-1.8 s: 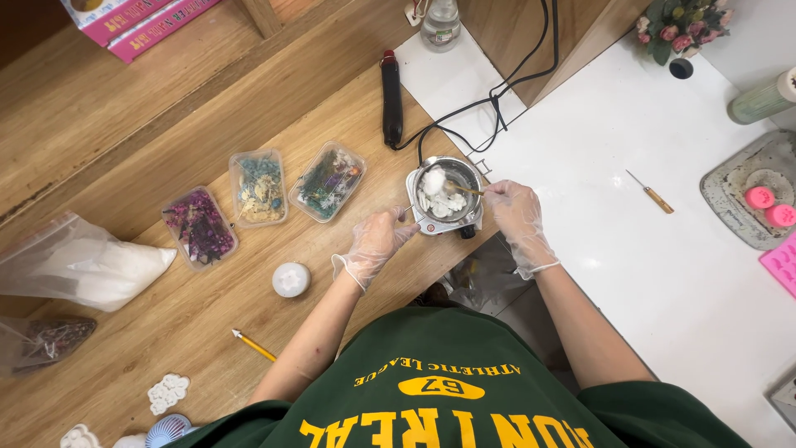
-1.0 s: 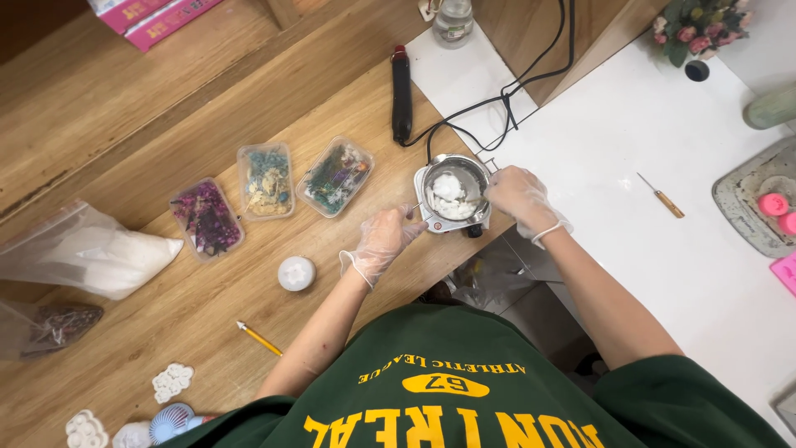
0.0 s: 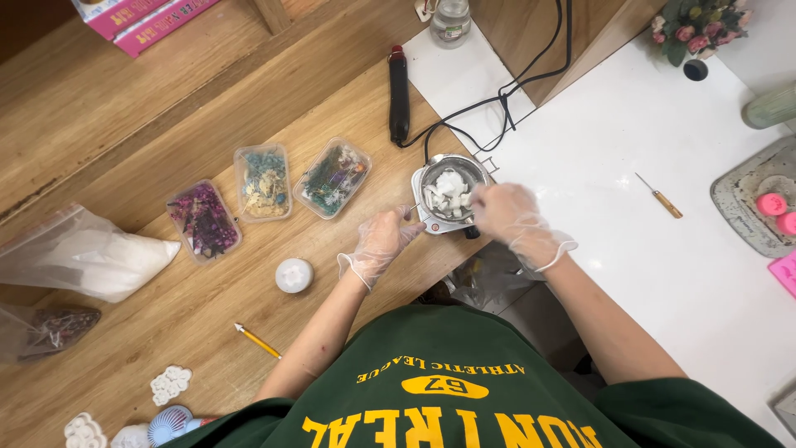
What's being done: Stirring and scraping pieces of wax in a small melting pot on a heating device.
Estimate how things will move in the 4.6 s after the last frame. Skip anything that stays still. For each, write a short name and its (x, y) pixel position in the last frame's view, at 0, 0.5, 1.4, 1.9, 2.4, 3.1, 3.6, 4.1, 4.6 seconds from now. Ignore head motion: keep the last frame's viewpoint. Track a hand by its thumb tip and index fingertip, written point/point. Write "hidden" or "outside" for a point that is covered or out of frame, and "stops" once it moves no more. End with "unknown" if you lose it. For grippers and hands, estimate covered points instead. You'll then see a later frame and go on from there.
small metal spoon: (466, 208) (451, 193) (455, 184) (454, 192) (484, 182) (468, 188) (468, 185) (477, 198) (472, 204)
right hand: (477, 204)/(476, 205) (465, 197)/(468, 198) (470, 190)/(468, 188) (469, 192)/(468, 193) (502, 185)/(502, 188) (485, 190)/(483, 191) (480, 186)/(480, 183) (491, 192)/(495, 201) (486, 202)/(484, 208)

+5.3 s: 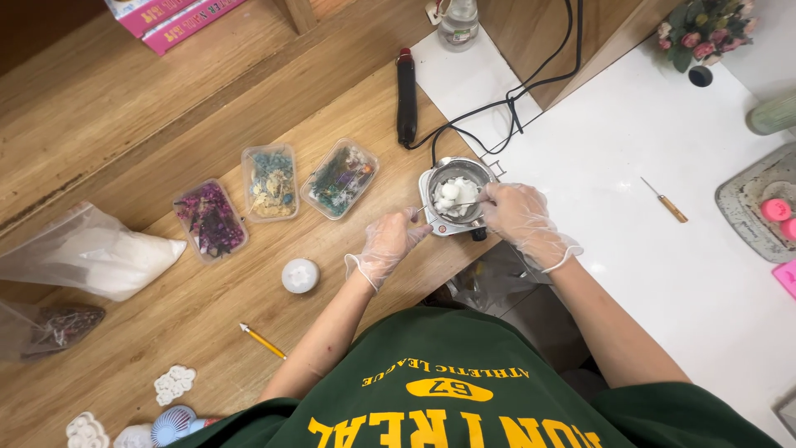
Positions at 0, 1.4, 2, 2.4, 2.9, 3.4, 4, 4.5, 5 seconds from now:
small metal spoon: (469, 203) (468, 191) (464, 179) (481, 184) (472, 197) (470, 185) (479, 177) (471, 191) (486, 194)
right hand: (484, 203)/(482, 202) (485, 198)/(483, 200) (472, 178)/(468, 176) (492, 184)/(487, 187) (484, 198)/(482, 197) (478, 189)/(481, 191) (489, 177)/(490, 179) (476, 197)/(475, 199) (495, 191)/(494, 192)

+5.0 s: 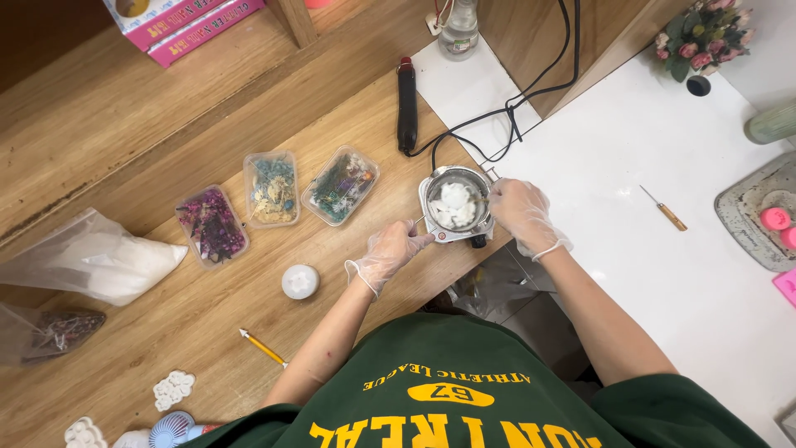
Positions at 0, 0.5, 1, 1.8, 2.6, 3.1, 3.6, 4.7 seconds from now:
small metal spoon: (486, 199) (473, 216) (477, 206) (478, 204) (476, 201) (475, 221) (479, 183) (465, 202)
right hand: (496, 197)/(494, 198) (481, 214)/(478, 218) (487, 203)/(490, 202) (490, 203)/(490, 204) (488, 202)/(486, 208) (491, 220)/(486, 225) (492, 189)/(494, 188) (470, 205)/(472, 202)

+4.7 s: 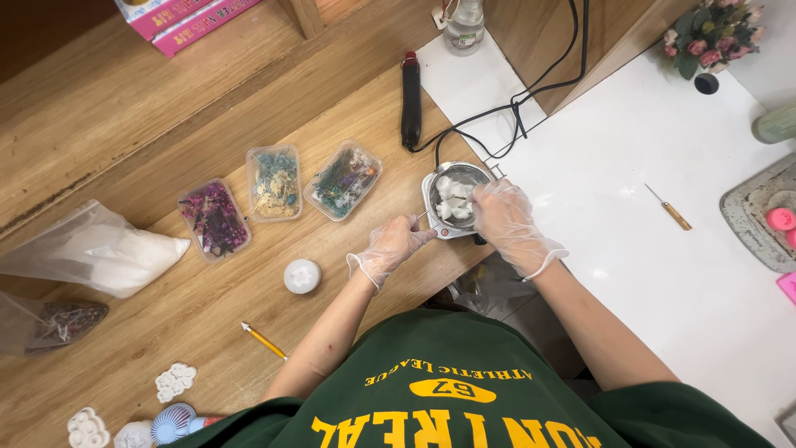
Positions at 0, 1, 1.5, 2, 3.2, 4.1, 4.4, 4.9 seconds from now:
small metal spoon: (469, 199) (479, 190) (472, 207) (480, 200) (477, 213) (466, 194) (469, 189) (472, 206)
right hand: (474, 202)/(476, 199) (488, 194)/(494, 191) (483, 200)/(485, 204) (493, 203)/(495, 204) (488, 209)/(490, 215) (485, 207)/(484, 196) (485, 206)/(488, 199) (486, 207)/(489, 208)

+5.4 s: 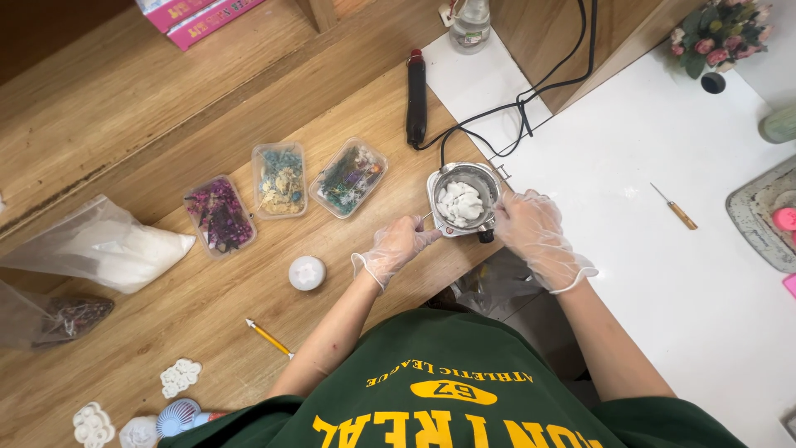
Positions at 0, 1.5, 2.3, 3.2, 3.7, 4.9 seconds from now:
small metal spoon: (486, 214) (471, 193) (475, 195) (479, 206) (471, 206) (472, 197)
right hand: (498, 210)/(502, 211) (484, 204)/(486, 202) (483, 204)/(487, 206) (492, 214)/(496, 209) (485, 220)/(490, 212) (481, 203)/(484, 200)

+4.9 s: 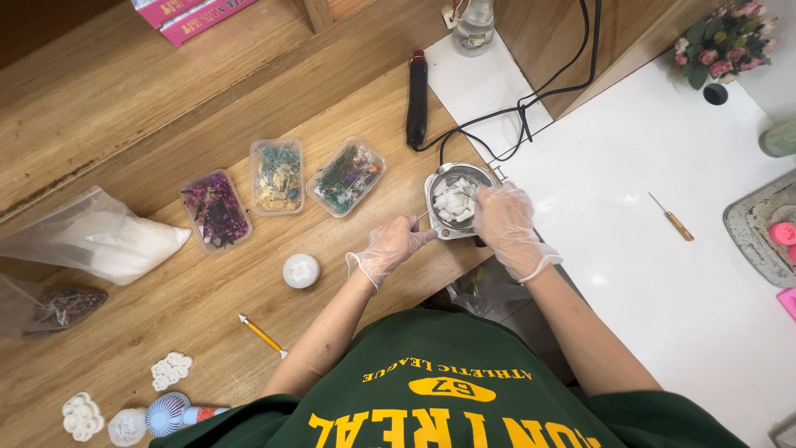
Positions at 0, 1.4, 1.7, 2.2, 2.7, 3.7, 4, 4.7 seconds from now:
right hand: (479, 202)/(482, 200) (481, 210)/(484, 205) (477, 203)/(480, 199) (486, 197)/(487, 195) (482, 205)/(478, 197) (480, 216)/(480, 205) stops

